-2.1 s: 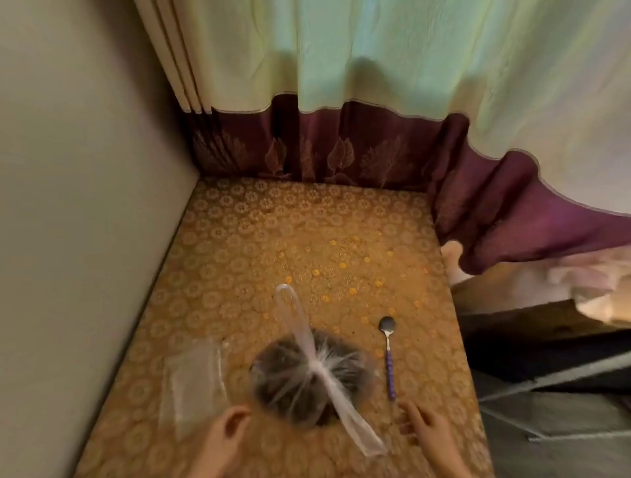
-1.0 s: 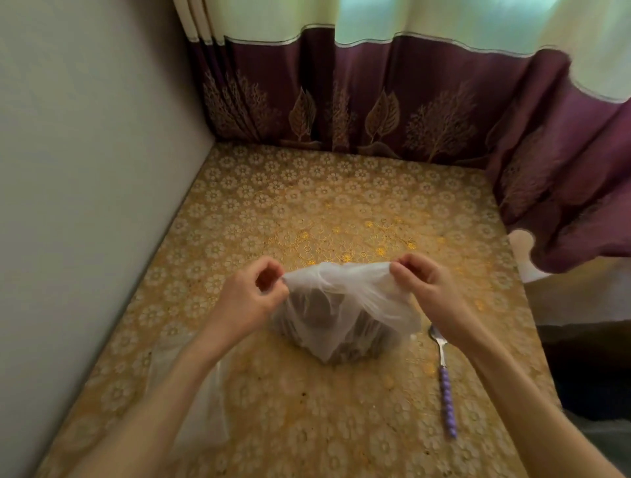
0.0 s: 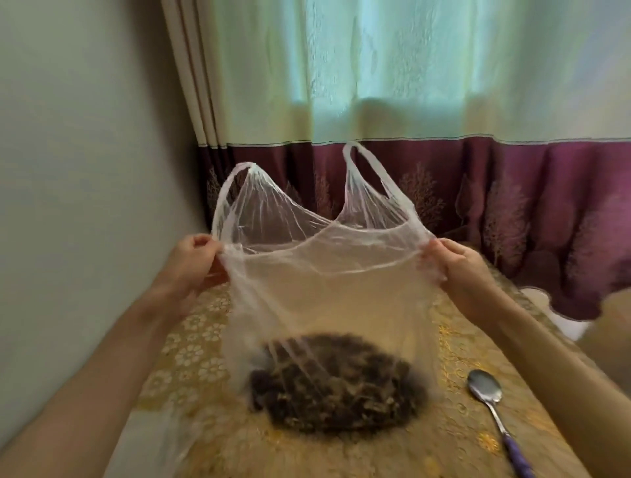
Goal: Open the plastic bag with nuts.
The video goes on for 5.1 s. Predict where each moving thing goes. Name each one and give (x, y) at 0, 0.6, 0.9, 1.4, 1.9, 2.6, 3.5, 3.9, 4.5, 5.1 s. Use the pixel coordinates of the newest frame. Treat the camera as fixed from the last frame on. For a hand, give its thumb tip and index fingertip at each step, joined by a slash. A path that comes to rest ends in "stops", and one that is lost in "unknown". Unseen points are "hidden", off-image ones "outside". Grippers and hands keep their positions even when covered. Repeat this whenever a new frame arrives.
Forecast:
translucent plastic bag of nuts: (333, 340) (327, 369) (317, 383) (318, 435) outside (326, 429) (343, 457) (342, 463) (350, 462) (347, 453)
left hand: (222, 242)/(228, 243) (268, 271)/(276, 279) (197, 305)/(205, 305) (156, 373)/(140, 386) (172, 387)/(192, 403) (216, 383)/(240, 414) (189, 360)/(193, 341) (277, 389)/(246, 345) (228, 387)/(261, 376) (224, 344)/(223, 341)
right hand: (424, 238)/(410, 245) (307, 250)/(314, 281) (358, 277)/(352, 275) (468, 358)/(441, 361) (504, 314)/(486, 309) (428, 331)/(415, 327) (501, 380)/(473, 343) (429, 391)/(434, 348) (449, 375)/(423, 377) (446, 353)/(439, 333)

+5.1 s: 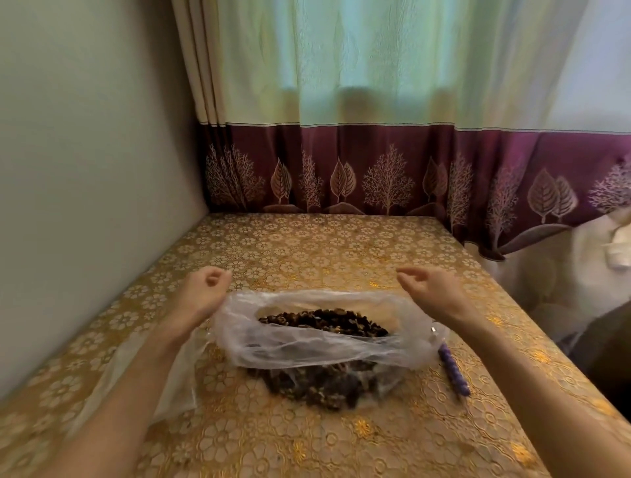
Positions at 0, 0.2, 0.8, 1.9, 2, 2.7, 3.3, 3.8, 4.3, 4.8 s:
left hand: (233, 269)/(231, 271) (273, 290)/(255, 285) (249, 302)/(252, 317) (229, 367)/(235, 365) (234, 375)/(237, 383) (234, 362)/(239, 341) (210, 301)/(193, 306) (229, 296)/(242, 312) (227, 284)/(220, 278) (202, 379)/(207, 350)
right hand: (395, 275)/(393, 265) (364, 304)/(374, 280) (370, 301)/(367, 304) (416, 369)/(408, 356) (409, 367)/(405, 368) (410, 356)/(412, 341) (419, 309)/(431, 312) (410, 297)/(402, 314) (387, 292)/(398, 287) (257, 383)/(250, 345)

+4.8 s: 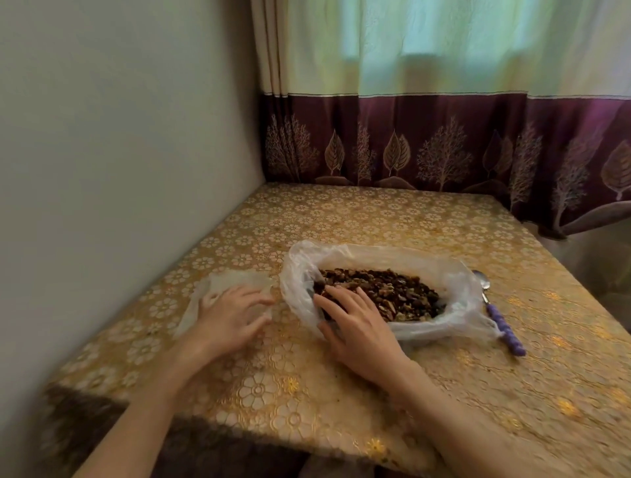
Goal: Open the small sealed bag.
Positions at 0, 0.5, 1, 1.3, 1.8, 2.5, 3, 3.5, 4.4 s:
small clear zip bag: (237, 298) (310, 216) (366, 252) (379, 238) (397, 245) (391, 244) (399, 244) (395, 244) (380, 246)
left hand: (272, 310)/(274, 289) (248, 210)/(274, 206) (321, 225)/(337, 226) (324, 210)/(314, 196) (413, 263)/(403, 259) (399, 259)/(399, 263) (405, 261)/(405, 262) (405, 262)/(406, 259) (325, 235)/(329, 235)
right hand: (318, 318)/(312, 287) (350, 281)/(342, 273) (408, 260)/(393, 257) (413, 263)/(402, 260) (398, 272)/(390, 272) (394, 274)/(389, 266) (405, 266)/(396, 271) (435, 254)/(426, 253) (428, 258)/(428, 256)

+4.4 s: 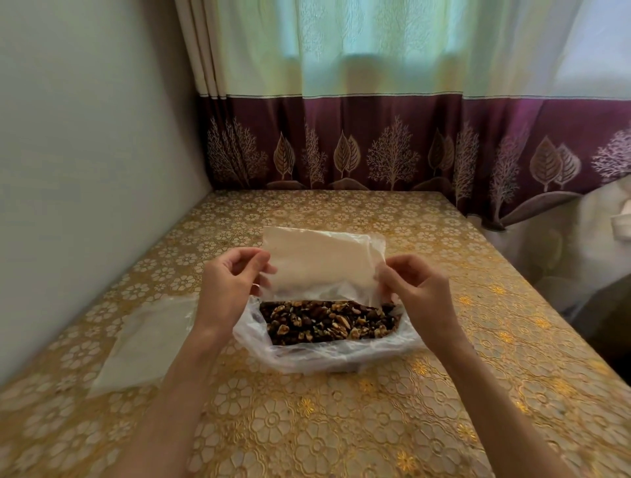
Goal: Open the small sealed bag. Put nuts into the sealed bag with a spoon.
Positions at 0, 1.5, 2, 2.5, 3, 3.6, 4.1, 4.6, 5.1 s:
small clear zip bag: (323, 264) (331, 290) (307, 290) (304, 291) (261, 299) stops
metal spoon with purple handle: hidden hidden (447, 313) (457, 301) (406, 285) (385, 284) (376, 285) (378, 288) (376, 282)
left hand: (266, 254)/(271, 253) (348, 314)/(340, 265) (332, 313)/(308, 263) (330, 318)/(303, 258) (295, 305)/(259, 265) (292, 312)/(267, 274) (288, 308)/(264, 270) stops
right hand: (377, 270)/(377, 268) (348, 304)/(341, 274) (453, 304)/(455, 310) (464, 303)/(467, 313) (431, 268)/(421, 278) (401, 256)/(388, 282) (393, 263)/(378, 286) (405, 270)/(386, 285) (407, 266)/(388, 280)

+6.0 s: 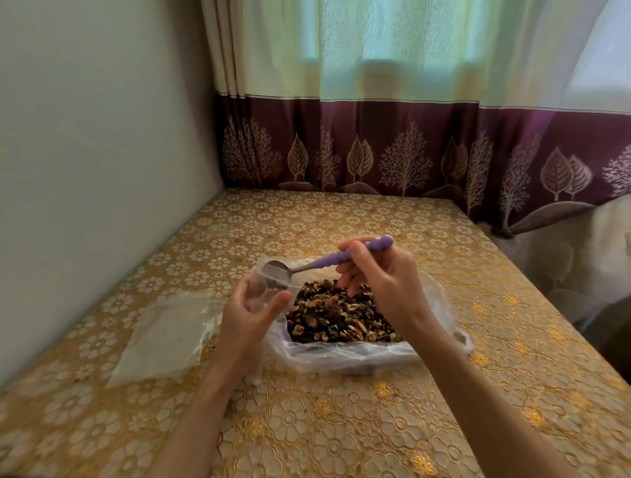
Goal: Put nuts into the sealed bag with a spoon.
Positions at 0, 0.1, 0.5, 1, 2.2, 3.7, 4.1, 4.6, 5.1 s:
metal spoon with purple handle: (327, 261) (338, 256) (400, 271) (395, 284) (357, 254) (384, 278) (377, 287) (380, 260) (320, 258)
left hand: (295, 298)/(278, 275) (293, 299)/(276, 278) (285, 293)/(276, 275) (287, 289)/(275, 277) (295, 297)/(273, 271) (278, 286)/(257, 262) (281, 284)/(261, 262) (287, 289)/(270, 273) (289, 289)/(267, 267)
right hand: (350, 243)/(339, 252) (364, 239)/(351, 249) (420, 242)/(409, 263) (408, 259)/(394, 279) (392, 229)/(369, 252) (396, 255)/(384, 273) (399, 274)/(383, 284) (415, 242)/(392, 259) (344, 239)/(332, 249)

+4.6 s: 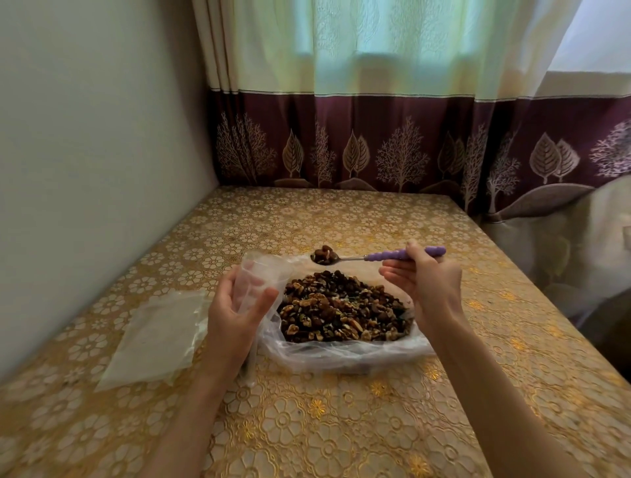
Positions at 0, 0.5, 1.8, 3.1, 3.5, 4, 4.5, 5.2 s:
metal spoon with purple handle: (375, 257) (312, 256) (379, 283) (318, 250) (320, 246) (389, 275) (381, 273) (373, 278)
left hand: (279, 288)/(263, 272) (281, 288)/(260, 266) (274, 286)/(254, 262) (282, 294)/(261, 264) (266, 282)/(247, 260) stops
right hand: (410, 239)/(387, 256) (337, 236)/(325, 247) (401, 268)/(384, 279) (348, 224)/(333, 246) (353, 228)/(337, 237) (403, 244)/(395, 265) (396, 250)/(388, 263) (393, 268)/(378, 277)

